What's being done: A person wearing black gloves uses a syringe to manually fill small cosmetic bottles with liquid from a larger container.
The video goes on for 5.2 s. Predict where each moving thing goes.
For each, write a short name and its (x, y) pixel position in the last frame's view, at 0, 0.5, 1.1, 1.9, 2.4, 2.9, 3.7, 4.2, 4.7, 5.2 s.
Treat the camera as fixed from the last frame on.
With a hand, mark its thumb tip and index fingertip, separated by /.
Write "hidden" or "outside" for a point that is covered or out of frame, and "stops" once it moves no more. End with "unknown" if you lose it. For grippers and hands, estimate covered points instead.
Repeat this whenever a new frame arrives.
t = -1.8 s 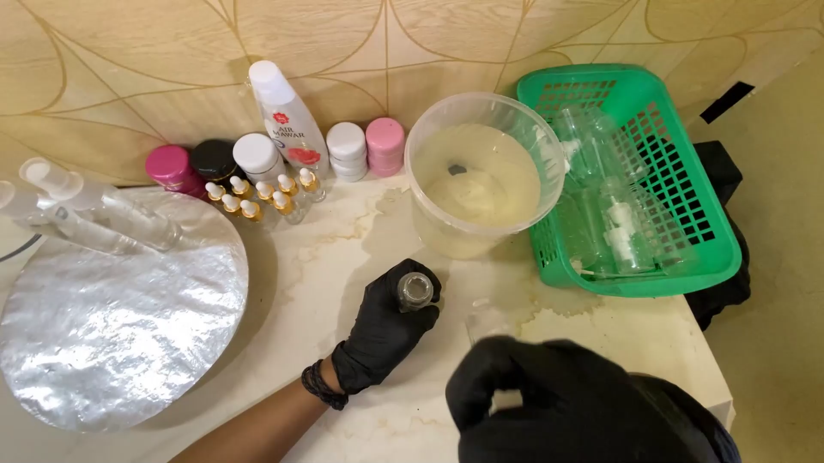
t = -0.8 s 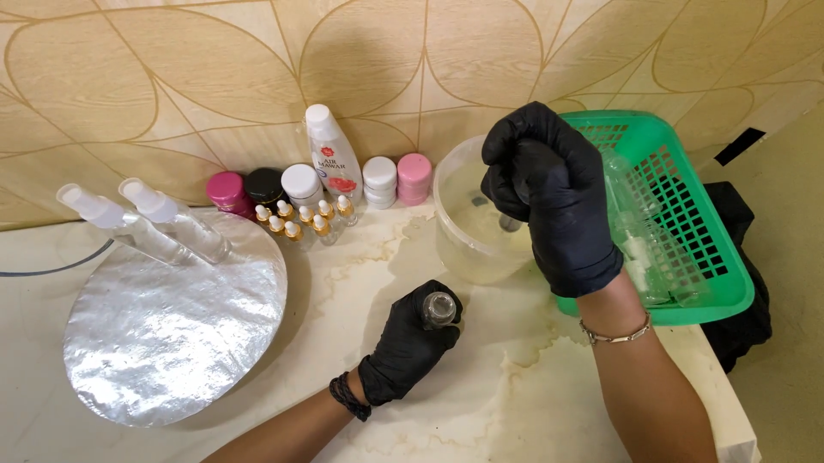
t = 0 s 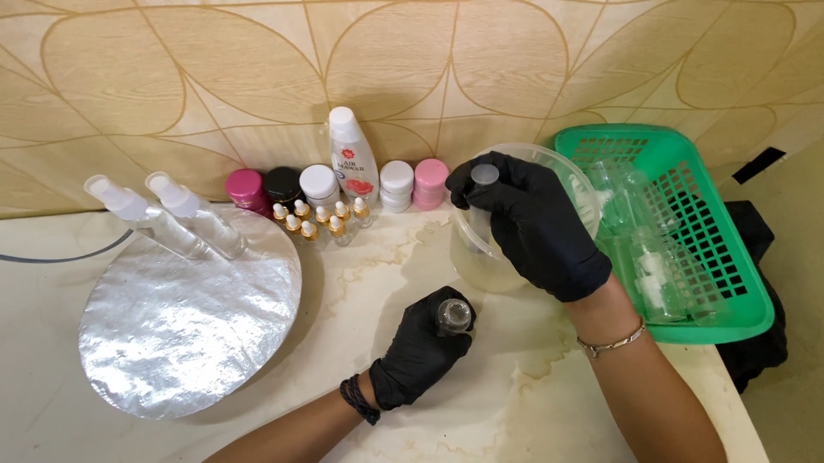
clear plastic syringe: (482, 206) (484, 210) (492, 209) (511, 210) (513, 206) (485, 214) (488, 205) (484, 204) (494, 197) (500, 200)
left hand: (464, 337)/(466, 327) (463, 336)/(465, 327) (461, 336)/(465, 326) (465, 331)/(466, 324) (466, 330)/(464, 323) (458, 328)/(453, 328) (457, 328)/(449, 331) (460, 327)/(451, 332) (461, 329)/(457, 328) (466, 324)/(459, 325)
right hand: (473, 198)/(455, 193) (489, 196)/(469, 214) (491, 161)/(476, 196) (543, 137)/(511, 155) (534, 135)/(492, 162) (488, 170)/(466, 179) (485, 190)/(463, 181) (482, 189)/(456, 182) (503, 155)/(472, 158) (513, 144)/(473, 146)

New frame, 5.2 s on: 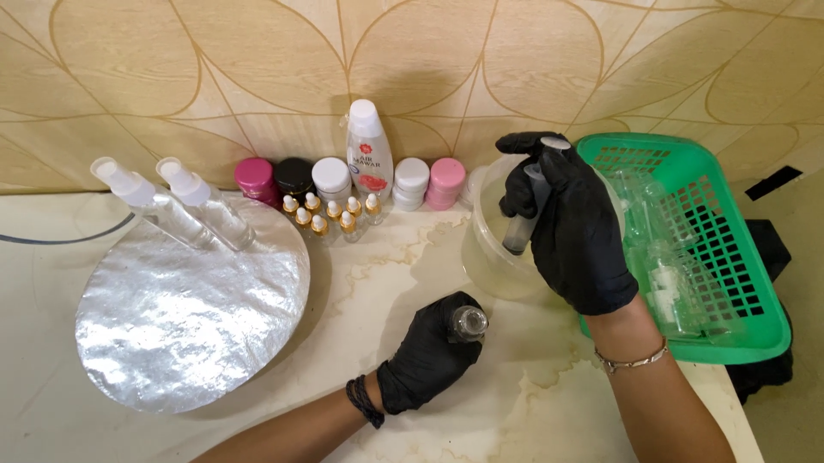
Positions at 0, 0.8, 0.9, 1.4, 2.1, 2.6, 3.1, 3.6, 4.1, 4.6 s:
clear plastic syringe: (530, 206) (515, 216) (517, 219) (513, 219) (524, 218) (527, 221) (519, 227) (505, 219) (503, 224) (514, 225)
right hand: (551, 148)/(505, 147) (522, 183)/(501, 192) (519, 187)/(504, 202) (505, 186)/(487, 212) (547, 159)/(509, 185) (561, 150)/(496, 207) (519, 190)/(520, 213) (509, 175)/(480, 185) (507, 208)/(482, 216) (514, 181)/(504, 210)

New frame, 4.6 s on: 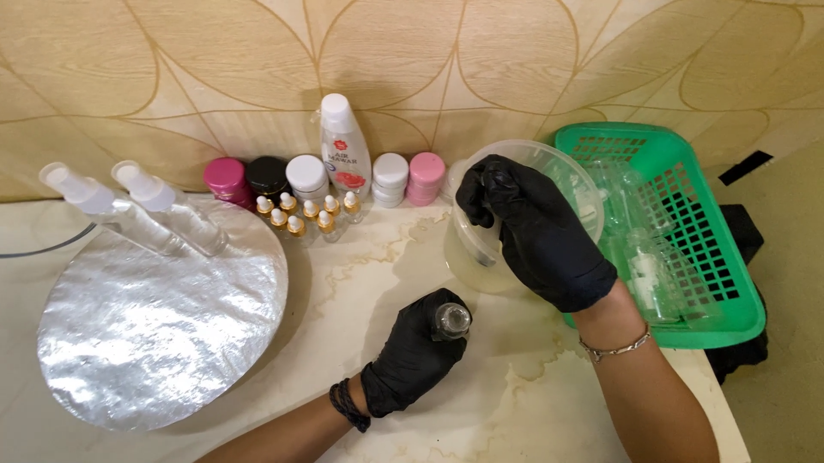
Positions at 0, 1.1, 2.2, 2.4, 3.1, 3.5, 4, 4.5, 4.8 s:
clear plastic syringe: (493, 221) (504, 209) (495, 210) (495, 204) (503, 205) (488, 215) (491, 212) (495, 198) (495, 202)
right hand: (492, 177)/(483, 206) (516, 142)/(492, 173) (505, 167)/(485, 190) (519, 156)/(478, 181) (530, 141)/(496, 181) (498, 168)/(487, 208) (502, 171)/(495, 197) (517, 147)/(478, 171) (515, 148)/(477, 171)

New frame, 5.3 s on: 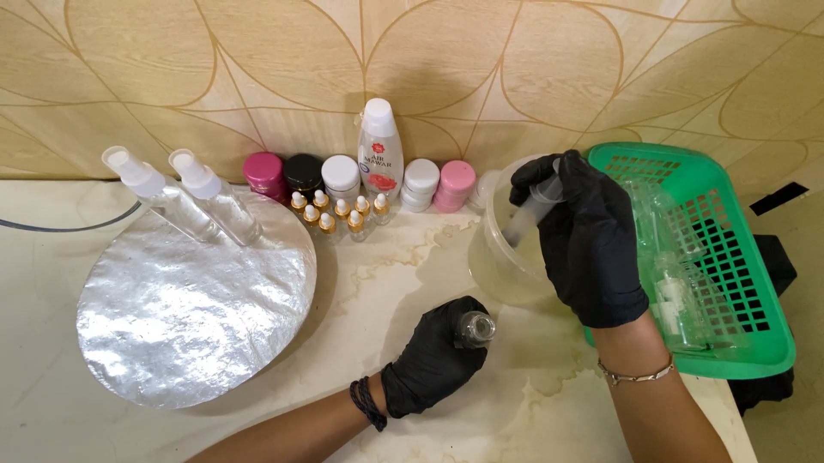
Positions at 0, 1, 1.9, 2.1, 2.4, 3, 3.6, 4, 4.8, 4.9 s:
clear plastic syringe: (534, 206) (555, 216) (504, 301) (505, 301) (506, 304) (523, 298) (561, 210) (564, 221) stops
small clear uncapped bottle: (474, 332) (473, 330) (468, 331) (471, 330) (469, 332) (469, 329) (473, 327) (467, 293) (482, 259) (484, 266)
left hand: (478, 337)/(475, 338) (482, 337)/(476, 338) (477, 335)/(479, 336) (476, 338)/(488, 331) (479, 338)/(496, 322) (480, 344)/(476, 338) (494, 342)/(487, 333) (492, 317)/(479, 301) (508, 286)/(491, 248) (511, 295)/(495, 259)
right hand: (568, 156)/(532, 177) (597, 150)/(577, 194) (498, 277)/(514, 303) (516, 271)/(526, 301) (525, 274)/(540, 295) (538, 301)/(490, 314) (568, 176)/(556, 191) (610, 157)/(570, 166) (573, 171)/(554, 190) (572, 172)/(553, 191)

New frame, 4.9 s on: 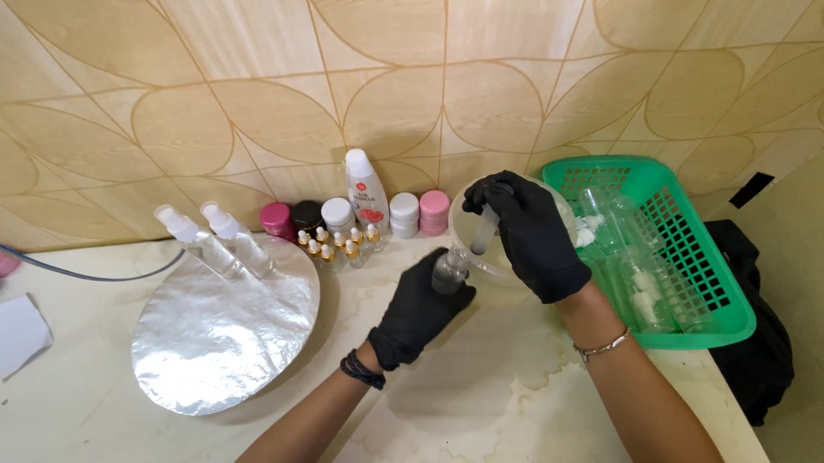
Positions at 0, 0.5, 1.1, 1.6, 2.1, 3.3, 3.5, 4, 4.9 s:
clear plastic syringe: (488, 223) (478, 229) (469, 238) (469, 234) (467, 232) (475, 237) (472, 231) (488, 231) (473, 241)
small clear uncapped bottle: (449, 271) (450, 320) stops
left hand: (473, 293)/(459, 265) (476, 327)/(458, 325) stops
right hand: (485, 181)/(473, 198) (480, 193)/(473, 214) (462, 200)/(463, 233) (466, 193)/(466, 226) (462, 203)/(454, 224) (470, 197)/(461, 224) (461, 195)/(471, 232) (491, 178)/(476, 218) (461, 205)/(454, 227)

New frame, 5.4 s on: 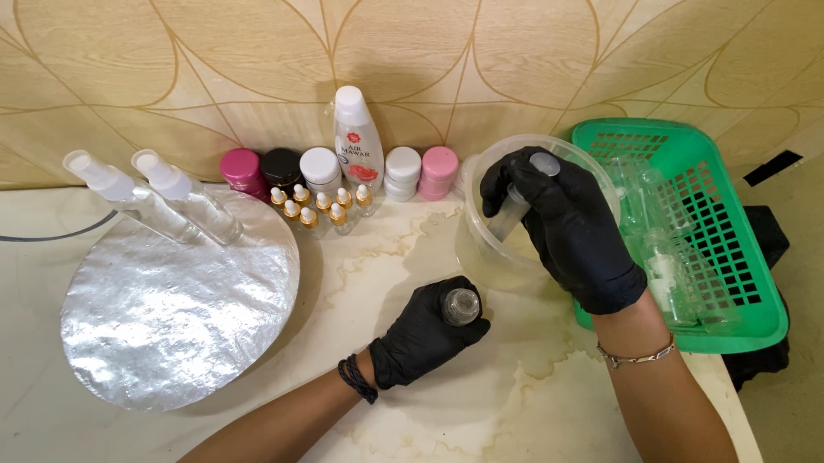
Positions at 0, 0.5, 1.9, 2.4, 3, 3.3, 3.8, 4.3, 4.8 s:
clear plastic syringe: (515, 206) (533, 248) (578, 197) (516, 206) (506, 218) (507, 218) (512, 201) (518, 217) (537, 210)
right hand: (515, 165)/(502, 191) (587, 179)/(578, 226) (677, 149)/(617, 195) (524, 155)/(501, 187) (505, 167)/(493, 201) (508, 167)/(493, 190) (525, 160)/(489, 158) (526, 155)/(505, 179) (563, 134)/(532, 156)

